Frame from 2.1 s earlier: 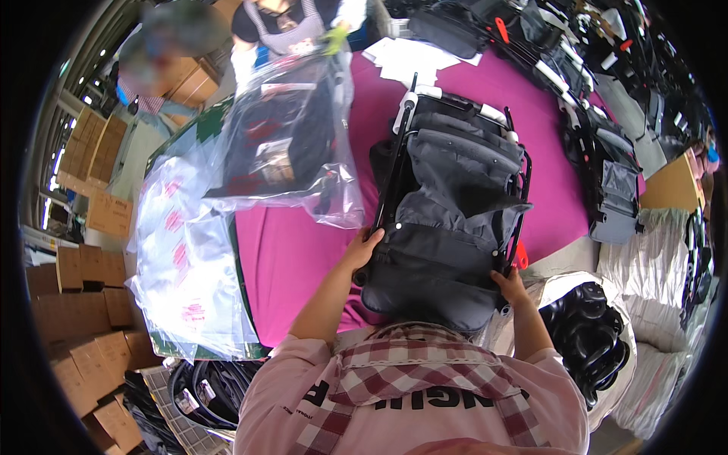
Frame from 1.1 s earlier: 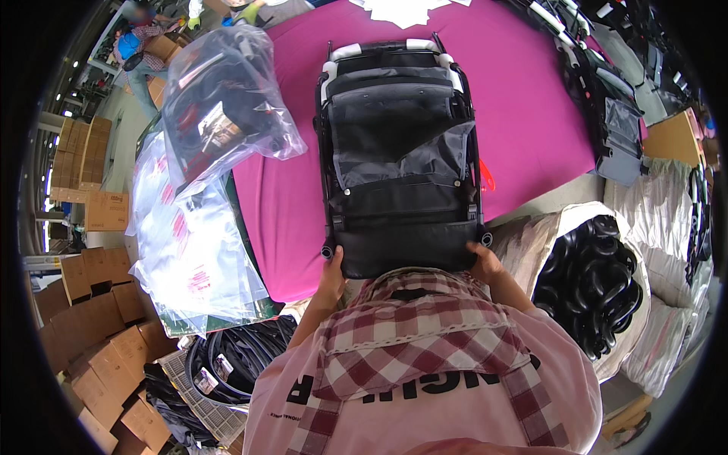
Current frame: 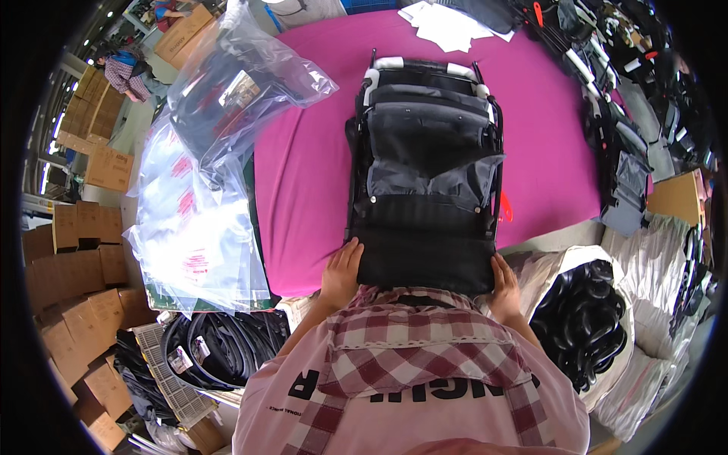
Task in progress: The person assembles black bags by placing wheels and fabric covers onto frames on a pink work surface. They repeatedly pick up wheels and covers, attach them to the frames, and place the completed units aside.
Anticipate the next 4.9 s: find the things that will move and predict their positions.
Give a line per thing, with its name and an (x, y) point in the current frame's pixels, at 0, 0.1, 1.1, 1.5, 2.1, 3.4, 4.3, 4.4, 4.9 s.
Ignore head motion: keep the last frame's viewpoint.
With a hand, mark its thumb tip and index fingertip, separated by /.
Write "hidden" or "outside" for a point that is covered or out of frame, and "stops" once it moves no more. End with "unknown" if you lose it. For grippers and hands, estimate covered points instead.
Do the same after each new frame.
black folded stroller frame: (428, 173) (427, 169) (424, 154) (418, 145) (366, 101) stops
black fabric canopy: (222, 347) (222, 347) (222, 347) (222, 347) (222, 347) (237, 348) (166, 378) (139, 359) (203, 169)
left hand: (352, 267)/(361, 244) (352, 264)/(362, 242) (354, 209)/(350, 206) (352, 196)/(348, 207) (315, 289)/(312, 293) (274, 328)/(267, 334) (173, 389)/(176, 379) (151, 369)/(149, 354) (140, 265)/(147, 208)
right hand: (488, 290)/(493, 254) (491, 287)/(494, 254) (534, 207)/(535, 200) (496, 162)/(484, 170) (338, 124)/(328, 122) (236, 275)/(226, 262) (287, 313)/(285, 310) (312, 307)/(313, 303) (348, 123)/(308, 138)

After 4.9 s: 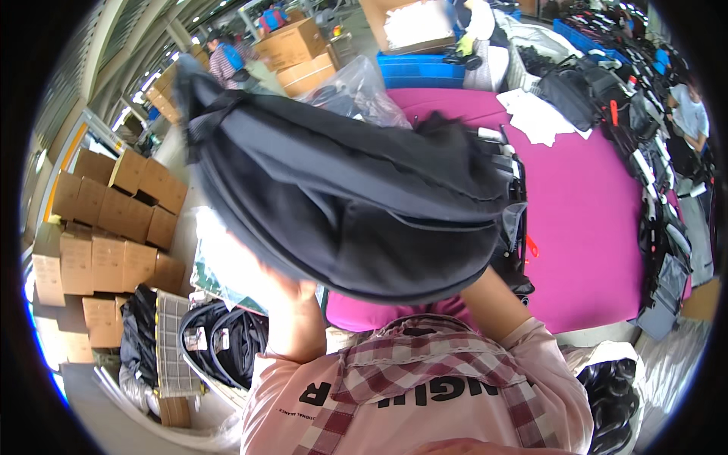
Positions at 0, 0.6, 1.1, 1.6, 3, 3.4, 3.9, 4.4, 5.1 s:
black fabric canopy: (347, 193) (396, 259) (466, 260) (481, 216) (454, 219) (468, 239) (484, 228) stops
left hand: (241, 242)/(267, 199) (338, 253)/(333, 231) (405, 255)/(415, 223) (437, 241)/(436, 221) (417, 232)/(420, 216) (435, 249)/(438, 235) (462, 218)/(469, 207) (516, 297)/(525, 295) (561, 335)/(567, 329)
right hand: (455, 198)/(418, 199) (535, 267)/(525, 252) (561, 290)/(564, 276) (516, 237)/(518, 218) (482, 258)/(495, 226) (503, 243)/(508, 219) (544, 298)/(555, 283) (543, 419)/(565, 421) (584, 429)/(573, 437)

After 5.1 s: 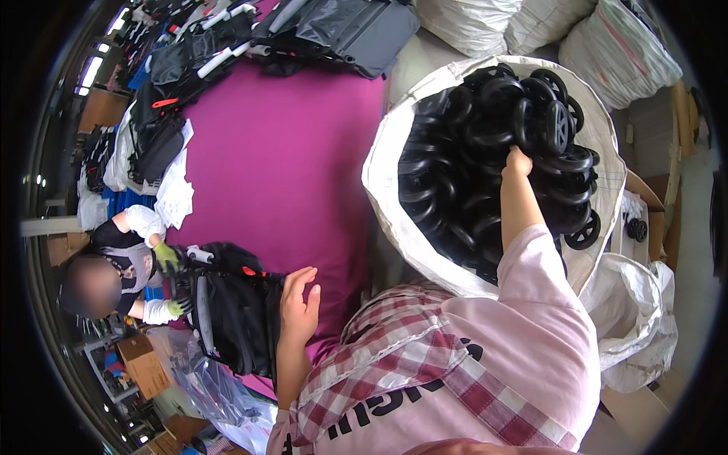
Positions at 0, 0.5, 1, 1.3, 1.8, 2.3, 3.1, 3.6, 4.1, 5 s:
black wheel assembly: hidden hidden hidden hidden hidden hidden (309, 230) (214, 376) (231, 323) (246, 312)
black wheel assembly: hidden hidden hidden hidden hidden hidden (336, 303) (203, 331) (208, 275) (222, 271)
left hand: (317, 287)/(315, 273) (309, 329)/(303, 316) (295, 348)/(290, 338) (294, 343)/(292, 333) (318, 305)/(316, 294) (311, 327)/(305, 315) (276, 377)/(259, 368) (224, 375)/(218, 375) (244, 326)/(242, 322) (251, 314)/(242, 313)
right hand: (511, 145)/(520, 155) (511, 126)/(528, 132) (465, 150)/(470, 153) (460, 159)/(487, 145) (494, 172)/(490, 158) (499, 169)/(508, 145) (320, 249)/(326, 253) (201, 315)/(199, 303) (210, 264)/(211, 252) (223, 257)/(225, 245)

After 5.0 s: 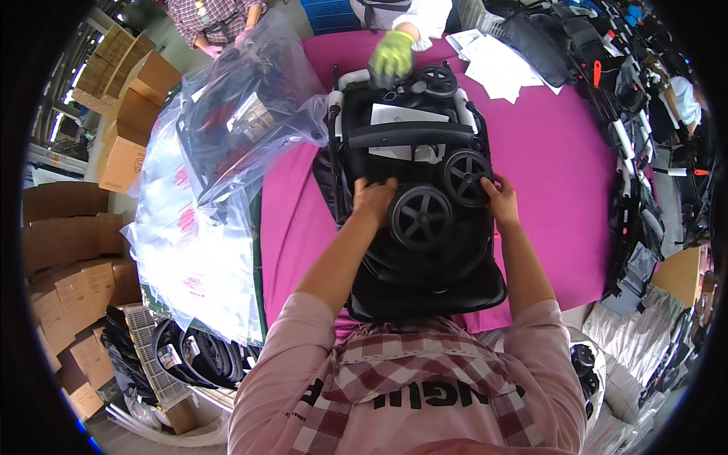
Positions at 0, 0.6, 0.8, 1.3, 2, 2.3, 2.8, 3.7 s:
black folded stroller frame: (415, 199) (415, 199) (415, 199) (405, 205) (398, 183) (407, 180) stops
black wheel assembly: (420, 217) (382, 170) stops
black wheel assembly: (468, 177) (444, 170) stops
clear plastic bag with red print: (193, 239) (193, 239) (193, 239) (193, 239) (193, 239) (193, 239) (187, 232) (218, 266)
left hand: (398, 206)/(390, 187) (342, 190)/(333, 172) (388, 199)/(384, 175) (360, 319)/(351, 282) (356, 283)/(349, 259) (301, 268)/(279, 241) (240, 255)/(234, 252) (263, 252)/(263, 252)
right hand: (485, 179)/(489, 174) (427, 211)/(433, 178) (431, 205)/(434, 176) (477, 313)/(489, 279) (468, 271)/(475, 254) (463, 307)/(466, 304) (427, 315)/(431, 309) (305, 318)/(306, 297)

